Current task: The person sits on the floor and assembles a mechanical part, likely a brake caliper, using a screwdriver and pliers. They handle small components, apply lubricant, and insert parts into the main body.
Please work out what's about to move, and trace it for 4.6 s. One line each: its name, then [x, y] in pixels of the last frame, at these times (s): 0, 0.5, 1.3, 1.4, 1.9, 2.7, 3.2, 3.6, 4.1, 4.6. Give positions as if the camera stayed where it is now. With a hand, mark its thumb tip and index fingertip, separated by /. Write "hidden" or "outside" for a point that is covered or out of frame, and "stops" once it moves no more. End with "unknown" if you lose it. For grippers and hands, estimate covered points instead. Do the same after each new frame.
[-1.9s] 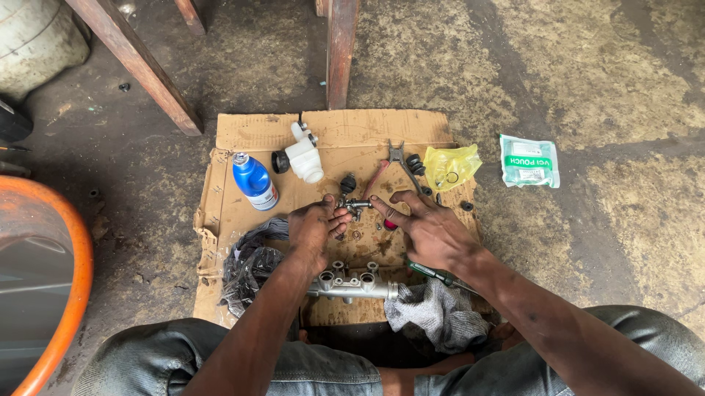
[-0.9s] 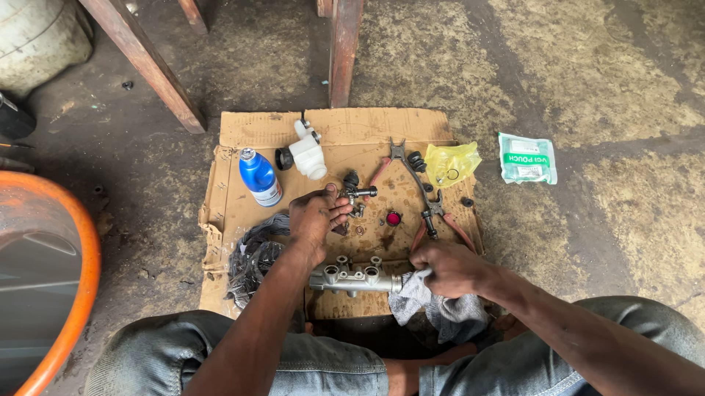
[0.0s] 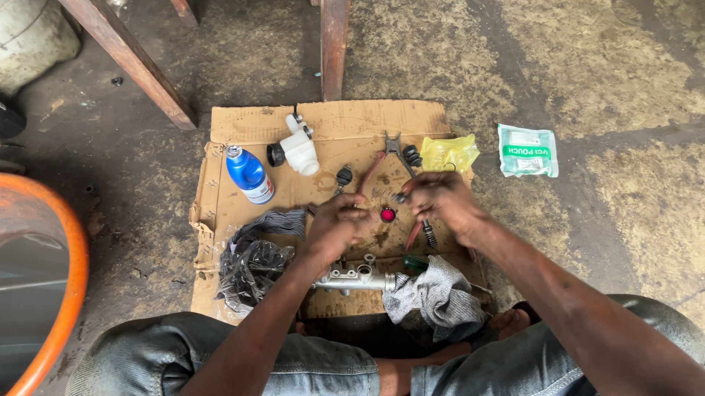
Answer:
silver master cylinder body: [350, 280] [342, 270] [320, 234] [319, 234] [323, 230] [325, 224] [324, 222] [325, 221] [327, 241] [334, 225]
short metal piston with seals: [404, 197] [419, 245] [409, 246] [406, 243] [401, 263] [410, 251] [404, 256] [404, 237] [409, 250] [400, 211]
left hand: [373, 217]/[362, 202] [352, 291]/[360, 261] [331, 250]/[340, 206] [330, 249]/[337, 202] [333, 235]/[347, 199] [320, 240]/[341, 207] [324, 234]/[343, 199] [327, 219]/[340, 188] [323, 267]/[337, 243] [329, 238]/[344, 208]
right hand: [413, 201]/[405, 192] [432, 253]/[402, 221] [415, 241]/[388, 211] [421, 229]/[387, 205] [412, 255]/[363, 224] [412, 246]/[390, 213] [408, 252]/[387, 215] [414, 226]/[378, 214] [406, 273]/[366, 234] [417, 214]/[414, 179]

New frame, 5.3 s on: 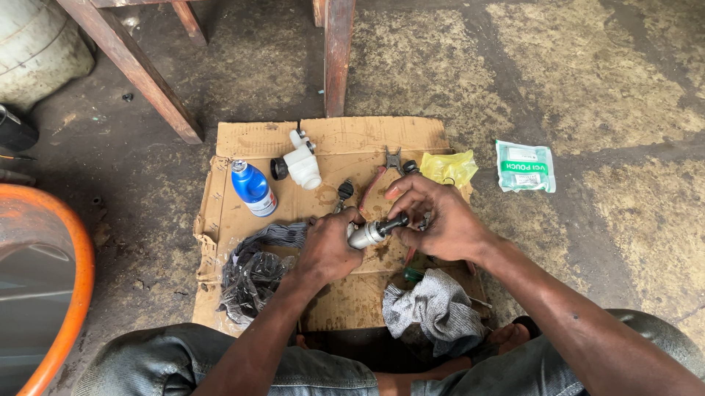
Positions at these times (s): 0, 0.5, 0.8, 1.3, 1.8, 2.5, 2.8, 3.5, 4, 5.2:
silver master cylinder body: [352, 240] [368, 249] [368, 248] [371, 250] [370, 251] [364, 245] [364, 242] [371, 250] [370, 249] [374, 253]
short metal piston with seals: [391, 224] [378, 234] [372, 237] [372, 244] [370, 244] hidden hidden hidden hidden hidden
green-handled screwdriver: [415, 276] [415, 276] [415, 276] [415, 276] hidden hidden hidden hidden [412, 278] [400, 211]
left hand: [354, 250]/[360, 223] [395, 266]/[387, 226] [392, 257]/[389, 227] [396, 262]/[390, 226] [394, 265]/[385, 232] [388, 262]/[386, 228] [386, 257]/[384, 228] [387, 263]/[388, 231] [389, 268]/[379, 214] [395, 266]/[384, 237]
right hand: [402, 235]/[390, 200] [392, 243]/[379, 210] [383, 247]/[369, 212] [383, 249]/[358, 208] [387, 252]/[362, 217] [382, 259]/[366, 234] [392, 250]/[366, 233] [390, 255]/[374, 245] [419, 299]/[418, 275] [411, 173]/[412, 214]

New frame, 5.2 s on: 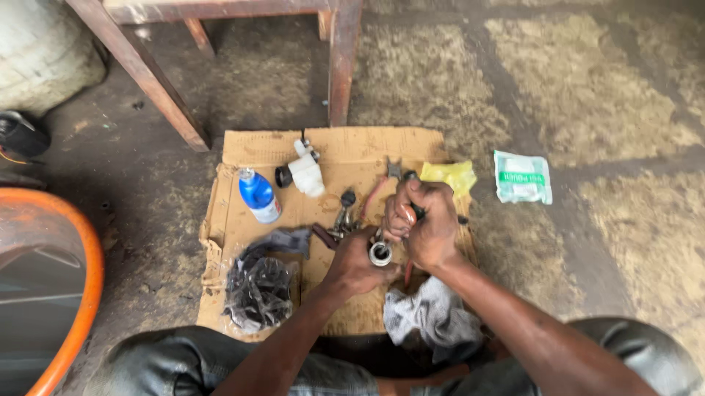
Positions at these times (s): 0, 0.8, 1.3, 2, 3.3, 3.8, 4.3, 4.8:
silver master cylinder body: [379, 257] [387, 260] [381, 258] [387, 254] [361, 252] [353, 245] [341, 263] [335, 254]
long metal piston with spring: [426, 245] [426, 245] [426, 245] [426, 245] [426, 245] [429, 249] [409, 245] [377, 239]
green-handled screwdriver: [405, 217] [392, 243] [385, 241] [388, 232] hidden [431, 286] stops
left hand: [399, 270]/[389, 242] [404, 266]/[395, 245] [394, 260]/[388, 238] [398, 263]/[388, 235] [353, 268]/[351, 238] [342, 267]/[338, 241] [338, 285]/[344, 253] [366, 253]/[355, 243]
right hand: [417, 181]/[417, 220] [378, 232]/[381, 224] [383, 230]/[383, 246] [405, 207]/[404, 234] [432, 216]/[425, 207] [421, 247]/[432, 221] [408, 245]/[411, 202] [388, 230]/[393, 205]

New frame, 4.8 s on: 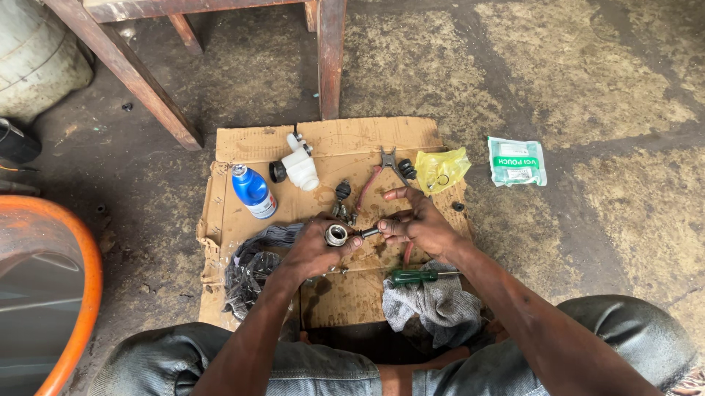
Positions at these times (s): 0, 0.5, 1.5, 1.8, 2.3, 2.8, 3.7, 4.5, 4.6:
long metal piston with spring: [371, 232] [371, 243] [369, 234] [366, 231] [370, 230] [368, 235] [362, 234] [357, 247] [356, 245]
left hand: [362, 246]/[351, 237] [356, 242]/[346, 244] [349, 235]/[345, 227] [348, 234]/[341, 228] [349, 237]/[342, 223] [349, 239]/[344, 225] [346, 228]/[338, 219] [352, 237]/[343, 237] [349, 236]/[339, 234]
right hand: [382, 223]/[386, 198] [419, 245]/[390, 224] [377, 245]/[369, 230] [379, 241]/[369, 230] [379, 238]/[370, 224] [388, 251]/[379, 229] [378, 253]/[366, 242] [365, 270]/[360, 240] [368, 265]/[361, 241]

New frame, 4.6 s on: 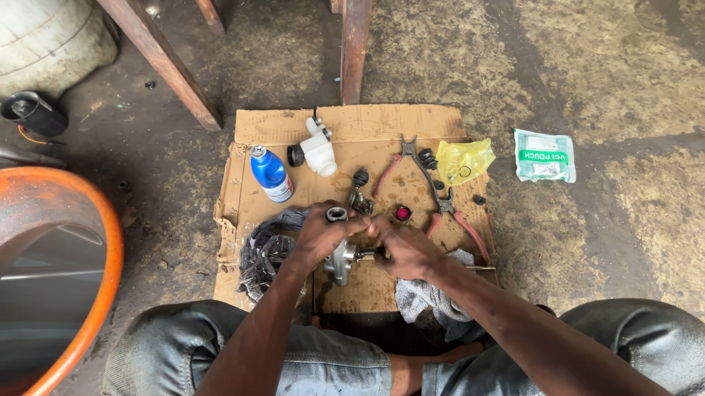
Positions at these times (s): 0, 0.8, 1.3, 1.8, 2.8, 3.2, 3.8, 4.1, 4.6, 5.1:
silver master cylinder body: [338, 245] [344, 244] [347, 249] [346, 247] [353, 249] [344, 242] [336, 238] [339, 240] stops
long metal piston with spring: [371, 233] [378, 216] [385, 231] [377, 221] [387, 232] [372, 215] [375, 205] [382, 211] [384, 216] [383, 220]
left hand: [364, 223]/[355, 220] [366, 230]/[365, 223] [372, 250]/[368, 228] [370, 242]/[362, 225] [377, 253]/[369, 228] [374, 233]/[367, 221] [357, 202]/[351, 220] [361, 213]/[355, 223] [371, 219]/[363, 221] [366, 217]/[363, 218]
right hand: [382, 254]/[376, 229] [360, 242]/[375, 196] [390, 246]/[381, 231] [424, 226]/[401, 213] [389, 246]/[378, 229] [398, 225]/[387, 213] [393, 224]/[400, 184] [399, 220]/[398, 182] [405, 223]/[393, 195] [429, 235]/[404, 217]

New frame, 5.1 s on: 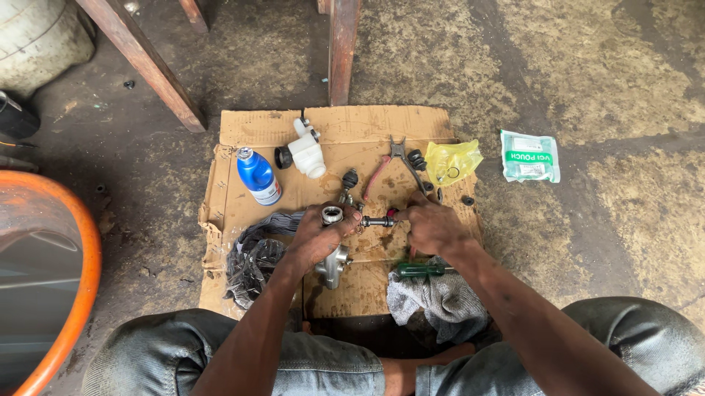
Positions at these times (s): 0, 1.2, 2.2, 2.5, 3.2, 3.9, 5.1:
silver master cylinder body: [333, 245] [331, 246] [334, 247] [332, 246] [331, 246] [345, 248] [351, 249]
long metal piston with spring: [376, 222] [372, 206] [373, 215] [377, 214] [371, 221] [382, 195] [362, 233]
left hand: [358, 219]/[355, 220] [361, 224]/[354, 213] [364, 231]/[354, 215] [362, 229]/[353, 214] [361, 232]/[354, 212] [384, 242]/[363, 226] [389, 247]/[380, 229]
right hand: [421, 237]/[395, 219] [391, 210]/[385, 210] [391, 213]/[387, 218] [428, 234]/[399, 213] [391, 232]/[385, 216] [402, 188]/[394, 176] [373, 225]/[362, 216]

